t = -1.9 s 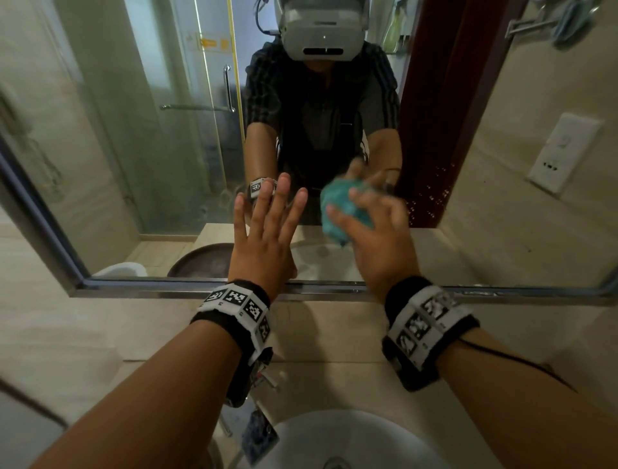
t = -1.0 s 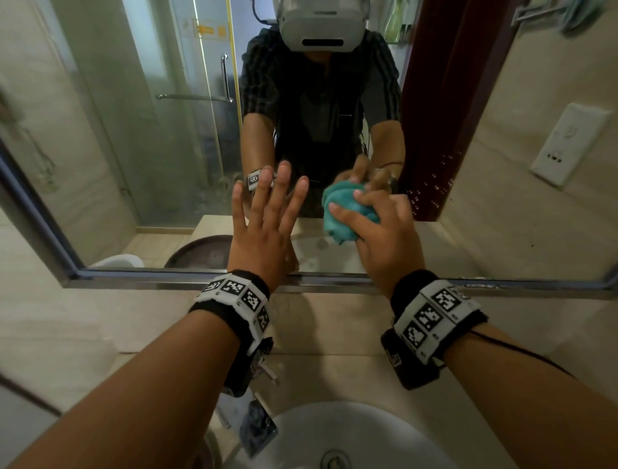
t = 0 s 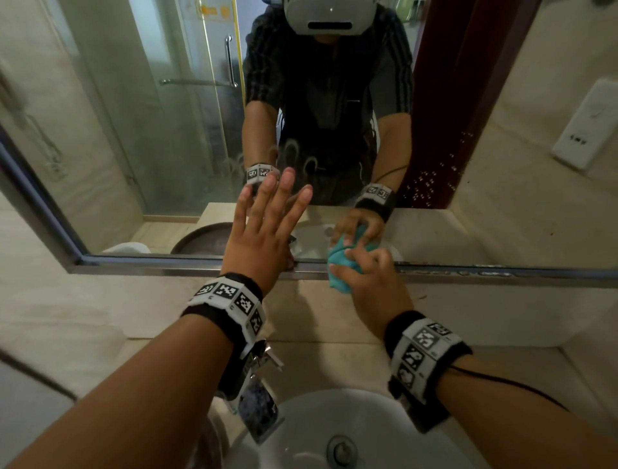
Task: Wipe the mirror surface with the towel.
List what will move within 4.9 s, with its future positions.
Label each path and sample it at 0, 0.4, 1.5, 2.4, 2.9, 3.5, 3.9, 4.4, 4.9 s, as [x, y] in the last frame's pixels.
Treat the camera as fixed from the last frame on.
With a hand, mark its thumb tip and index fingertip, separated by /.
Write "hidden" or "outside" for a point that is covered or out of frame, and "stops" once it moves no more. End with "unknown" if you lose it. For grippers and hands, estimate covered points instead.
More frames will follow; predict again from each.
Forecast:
teal-blue towel: [346, 267] [372, 264] [363, 251] [440, 154] [418, 185] [402, 257] [433, 215] [409, 240] [394, 224]
left hand: [290, 253]/[301, 187] [288, 251]/[300, 186] [288, 260]/[299, 187] [344, 247]/[358, 167] [343, 246]/[359, 167] [346, 246]/[360, 167] [345, 250]/[360, 166] [345, 249]/[358, 166] [346, 245]/[359, 167]
right hand: [345, 294]/[337, 269] [370, 292]/[364, 271] [360, 278]/[352, 252] [437, 166]/[434, 139] [417, 212]/[410, 175] [404, 281]/[394, 251] [436, 227]/[430, 204] [410, 261]/[408, 234] [395, 241]/[388, 214]

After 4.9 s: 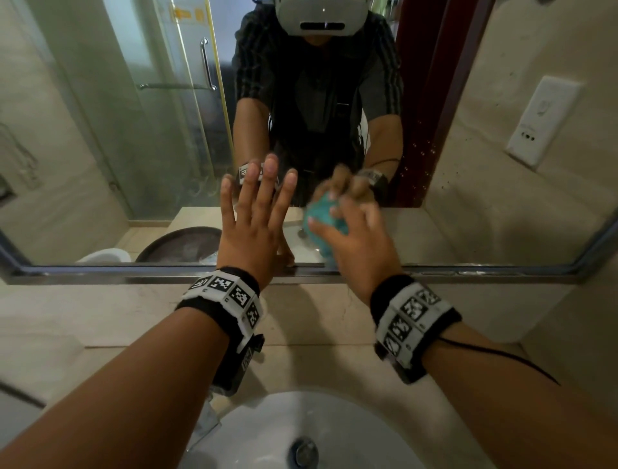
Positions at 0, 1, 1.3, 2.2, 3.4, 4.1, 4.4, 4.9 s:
teal-blue towel: [326, 226] [391, 272] [385, 271] [367, 268] [432, 269] [519, 271] [488, 271] [505, 265]
left hand: [289, 247]/[284, 171] [299, 263]/[291, 181] [345, 266]/[343, 208] [353, 262]/[344, 209] [347, 267]/[343, 212] [388, 266]/[392, 203] [392, 265]/[391, 204] [387, 266]/[392, 206]
right hand: [329, 243]/[319, 216] [388, 296]/[384, 271] [390, 293]/[381, 270] [372, 286]/[364, 268] [434, 294]/[434, 275] [521, 295]/[520, 272] [485, 300]/[484, 276] [497, 284]/[496, 270]

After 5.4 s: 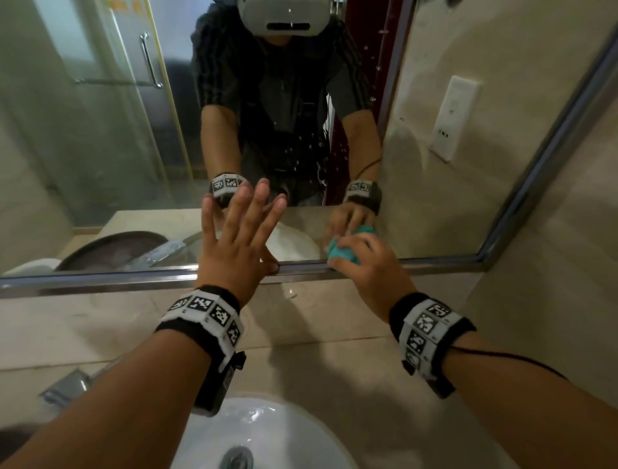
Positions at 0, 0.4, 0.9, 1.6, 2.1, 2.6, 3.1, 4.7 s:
teal-blue towel: [348, 250] [324, 230] [290, 207] [340, 233] [341, 241] [327, 251] [335, 254] [391, 199]
left hand: [277, 266]/[276, 197] [271, 262]/[261, 190] [255, 244]/[245, 171] [259, 251]/[244, 170] [281, 258]/[275, 179] [281, 253]/[275, 178] [288, 262]/[275, 178] [288, 265]/[275, 181]
right hand: [344, 272]/[335, 258] [322, 254]/[313, 237] [299, 238]/[280, 217] [332, 237]/[333, 223] [348, 263]/[341, 244] [338, 289]/[327, 260] [344, 287]/[335, 258] [364, 245]/[370, 206]

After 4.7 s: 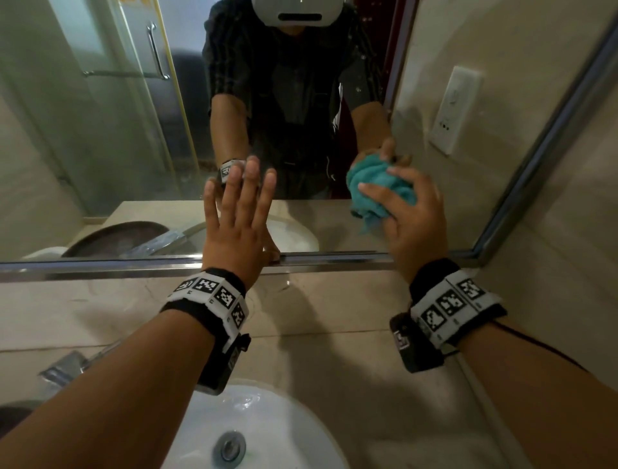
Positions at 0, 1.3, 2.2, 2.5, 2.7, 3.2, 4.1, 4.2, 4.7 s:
teal-blue towel: [380, 191] [428, 215] [469, 215] [439, 236] [370, 251] [378, 299] [271, 387] [241, 406] [201, 421]
left hand: [279, 256]/[263, 171] [320, 248]/[328, 170] [325, 253]/[326, 172] [327, 254]/[326, 171] [328, 254]/[326, 172] [328, 263]/[333, 189] [220, 379]/[221, 384] [216, 372]/[212, 386] [182, 361]/[178, 392]
right hand: [349, 237]/[360, 198] [425, 232]/[430, 208] [474, 239]/[478, 214] [438, 243]/[444, 230] [363, 277]/[358, 257] [386, 300]/[377, 278] [328, 352]/[329, 323] [301, 359]/[305, 320] [257, 361]/[254, 360]

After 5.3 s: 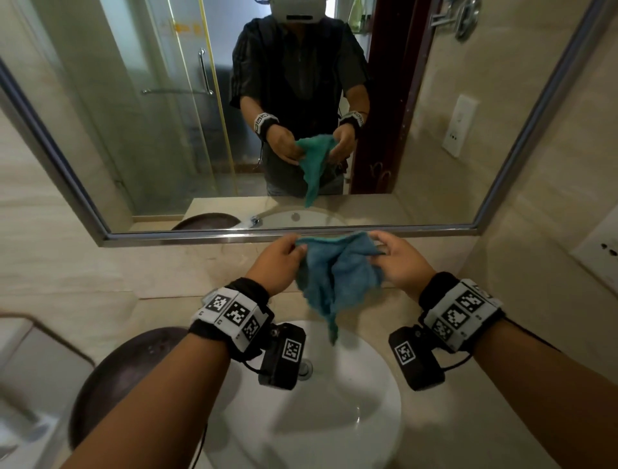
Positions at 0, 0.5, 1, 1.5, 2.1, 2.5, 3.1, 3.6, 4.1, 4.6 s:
teal-blue towel: [337, 275] [341, 291] [338, 281] [333, 281] [340, 278] [342, 271] [329, 262] [359, 231] [411, 179] [426, 81]
left hand: [304, 243]/[312, 248] [306, 270]/[297, 239] [288, 263]/[286, 244] [283, 261]/[275, 273] [334, 304]/[342, 287] [324, 281]/[319, 252] [339, 258]/[338, 238] [357, 236]/[351, 197] [404, 190]/[399, 152] [369, 169]/[372, 95]
right hand: [363, 257]/[354, 241] [370, 268]/[363, 257] [386, 248]/[377, 232] [367, 254]/[387, 271] [327, 266]/[337, 273] [354, 266]/[338, 255] [347, 269]/[336, 249] [363, 229]/[361, 220] [408, 177]/[428, 153] [423, 104]/[424, 82]

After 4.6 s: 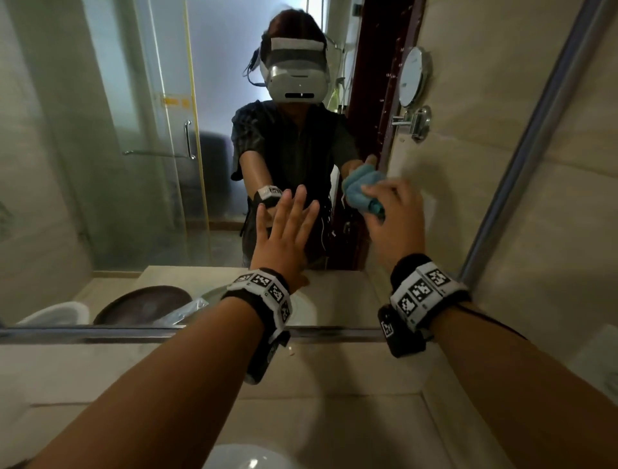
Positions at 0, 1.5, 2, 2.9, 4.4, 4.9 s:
teal-blue towel: [367, 191] [348, 226] [358, 261] [409, 232] [439, 270] [453, 269]
left hand: [313, 272]/[311, 200] [306, 277]/[309, 204] [309, 280]/[308, 203] [348, 295]/[361, 228] [341, 302]/[354, 229] [339, 300]/[353, 228]
right hand: [366, 213]/[365, 192] [349, 252]/[335, 231] [366, 275]/[350, 264] [418, 256]/[404, 232] [438, 285]/[432, 267] [446, 286]/[450, 266]

